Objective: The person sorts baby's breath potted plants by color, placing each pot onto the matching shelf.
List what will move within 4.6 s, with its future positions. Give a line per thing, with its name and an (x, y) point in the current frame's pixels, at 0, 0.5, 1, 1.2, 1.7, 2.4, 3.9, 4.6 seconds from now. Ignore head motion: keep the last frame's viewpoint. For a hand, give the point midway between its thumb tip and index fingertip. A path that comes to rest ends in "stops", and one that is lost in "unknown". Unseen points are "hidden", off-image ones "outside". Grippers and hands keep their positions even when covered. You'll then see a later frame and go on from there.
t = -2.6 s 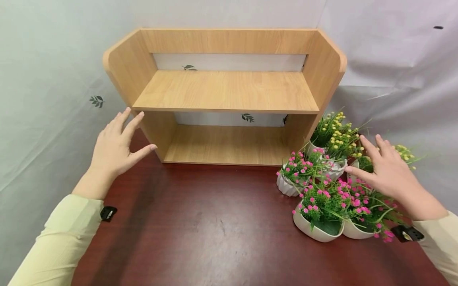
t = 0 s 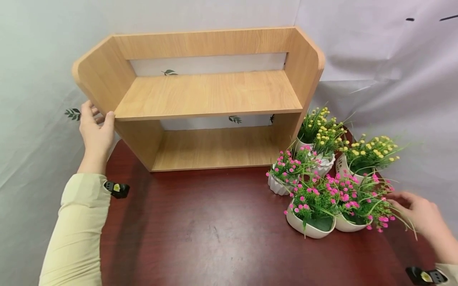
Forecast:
pink baby's breath in cream oval pot: (356, 207) (356, 207) (356, 207) (357, 207) (359, 206) (371, 197) (371, 164) (357, 141)
right hand: (391, 200) (378, 215) (357, 212) (357, 217) (355, 216) (368, 207) (381, 173) (362, 145)

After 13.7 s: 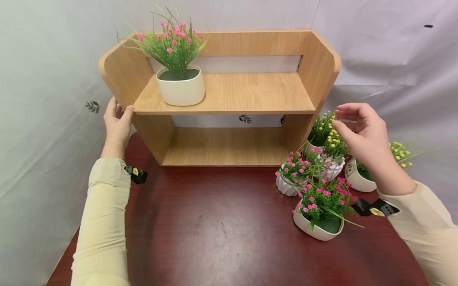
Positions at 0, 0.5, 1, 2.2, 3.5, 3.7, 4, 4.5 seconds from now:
pink baby's breath in cream oval pot: (321, 211) (321, 211) (321, 211) (322, 211) (303, 220) (298, 215) (294, 202) (303, 164)
right hand: (335, 114) (358, 141) (357, 178) (328, 223) (313, 233) (311, 231) (308, 220) (322, 188)

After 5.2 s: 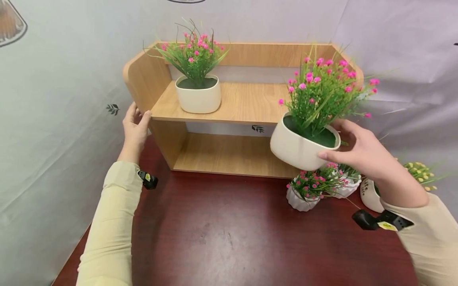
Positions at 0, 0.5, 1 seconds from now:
pink baby's breath in cream oval pot: (312, 121) (285, 101) (277, 91)
right hand: (323, 141) (297, 112) (291, 100)

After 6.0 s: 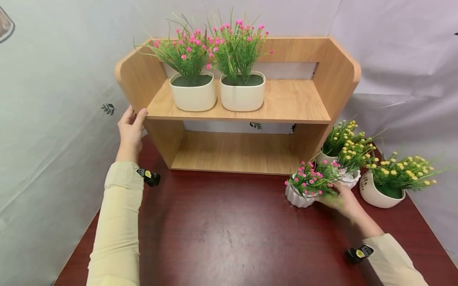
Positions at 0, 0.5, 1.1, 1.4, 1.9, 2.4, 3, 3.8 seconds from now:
pink baby's breath in white ribbed pot: (303, 187) (304, 187) (302, 189) (303, 191) (312, 187) (328, 166) (325, 129) (309, 93)
right hand: (318, 193) (306, 191) (304, 195) (304, 196) (316, 193) (328, 169) (324, 132) (308, 98)

